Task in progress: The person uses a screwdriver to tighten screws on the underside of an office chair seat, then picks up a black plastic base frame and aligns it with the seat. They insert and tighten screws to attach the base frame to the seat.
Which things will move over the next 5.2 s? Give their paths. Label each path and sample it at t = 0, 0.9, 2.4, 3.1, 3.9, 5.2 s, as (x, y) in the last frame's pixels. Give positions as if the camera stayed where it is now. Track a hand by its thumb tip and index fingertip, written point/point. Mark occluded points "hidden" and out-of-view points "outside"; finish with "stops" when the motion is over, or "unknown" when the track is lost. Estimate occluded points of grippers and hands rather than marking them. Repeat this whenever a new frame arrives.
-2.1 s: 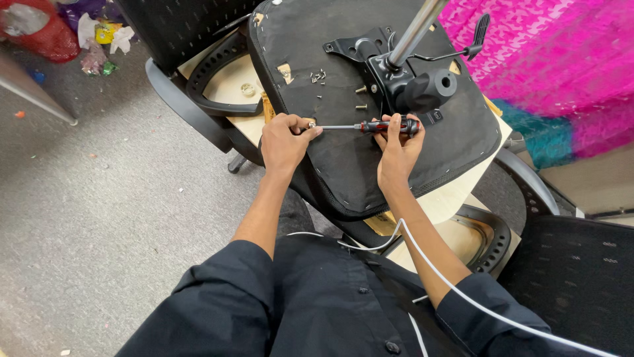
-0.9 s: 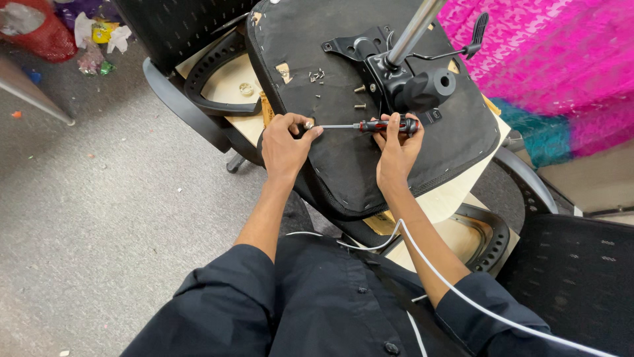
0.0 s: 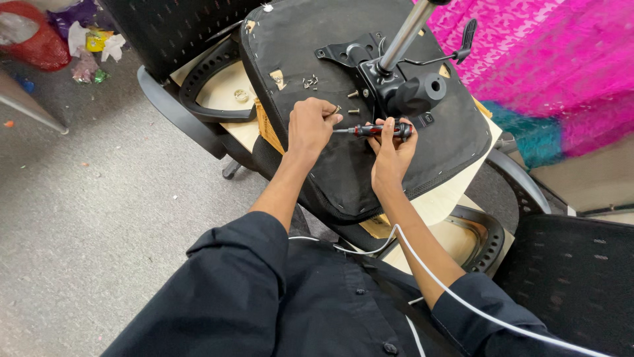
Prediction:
red and black screwdriver: (371, 130) (373, 131) (391, 117) (309, 39) stops
black office chair seat with gas lift: (367, 111) (368, 110) (343, 78) (313, 65) (308, 57) (308, 57)
silver bolt: (337, 110) (352, 121) stops
left hand: (339, 117)/(335, 107) (299, 123)/(262, 102) (303, 93)/(304, 89) (277, 80)/(289, 75) (279, 85)/(298, 76) (281, 81)/(294, 74)
right hand: (391, 122)/(398, 119) (399, 124)/(404, 120) (427, 106)/(428, 105) (322, 16)/(343, 3) (325, 13)/(339, 4) outside/(331, 12)

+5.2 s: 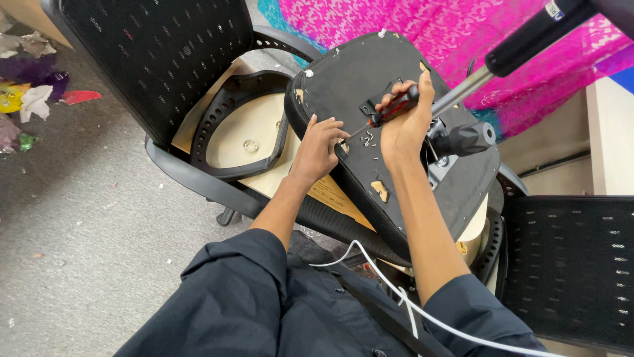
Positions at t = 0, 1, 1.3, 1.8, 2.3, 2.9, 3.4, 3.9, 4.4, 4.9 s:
left hand: (331, 145)/(346, 137) (339, 137)/(341, 131) (348, 141)/(342, 131) (335, 146)/(343, 130) stops
right hand: (431, 76)/(409, 90) (378, 82)/(404, 73) (387, 82)/(401, 67) (394, 92)/(402, 85) (386, 96)/(405, 76) (386, 90)/(403, 74) (389, 90)/(399, 85) (394, 97)/(411, 72) (398, 96)/(417, 81) (416, 106)/(423, 86)

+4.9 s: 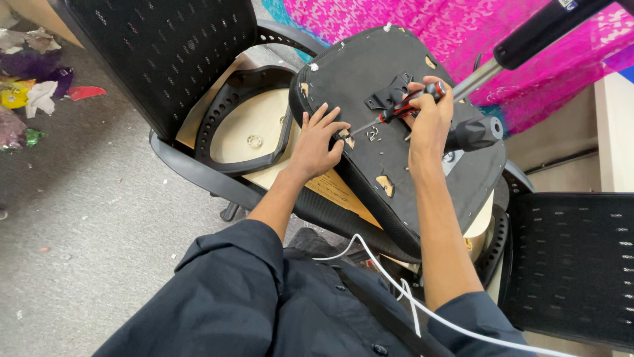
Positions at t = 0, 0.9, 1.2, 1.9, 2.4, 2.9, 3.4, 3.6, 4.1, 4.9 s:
right hand: (418, 100)/(426, 80) (419, 99)/(422, 77) (409, 90)/(414, 85) (410, 94)/(421, 83) (404, 103)/(421, 83) (402, 97)/(416, 88) (403, 93)/(414, 94) (402, 95)/(419, 84) (406, 103)/(417, 83) (397, 103)/(411, 87)

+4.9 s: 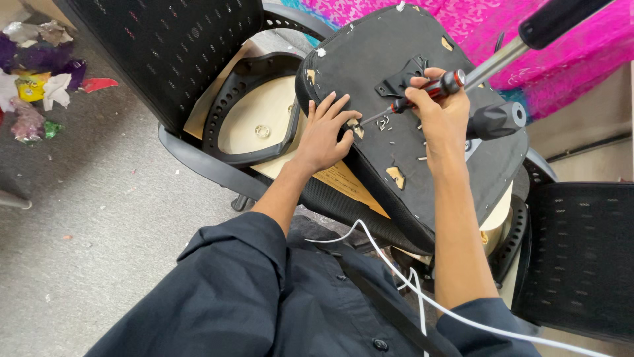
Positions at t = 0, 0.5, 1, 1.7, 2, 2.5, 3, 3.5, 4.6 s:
red and black screwdriver: (409, 100) (409, 100) (408, 100) (407, 100) (409, 97) (410, 98) (432, 98) (429, 147) (416, 150)
left hand: (349, 134)/(358, 117) (350, 134)/(358, 118) (350, 134)/(359, 118) (350, 133)/(359, 116) (350, 133)/(359, 116) (350, 132)/(359, 116) (362, 132)/(362, 120) (366, 132)/(353, 127) (354, 128)/(355, 125)
right hand: (412, 90)/(427, 72) (409, 93)/(435, 66) (404, 91)/(435, 67) (404, 92)/(429, 68) (411, 90)/(433, 60) (410, 89)/(442, 70) (447, 86)/(476, 69) (447, 140)/(458, 140) (433, 143)/(448, 149)

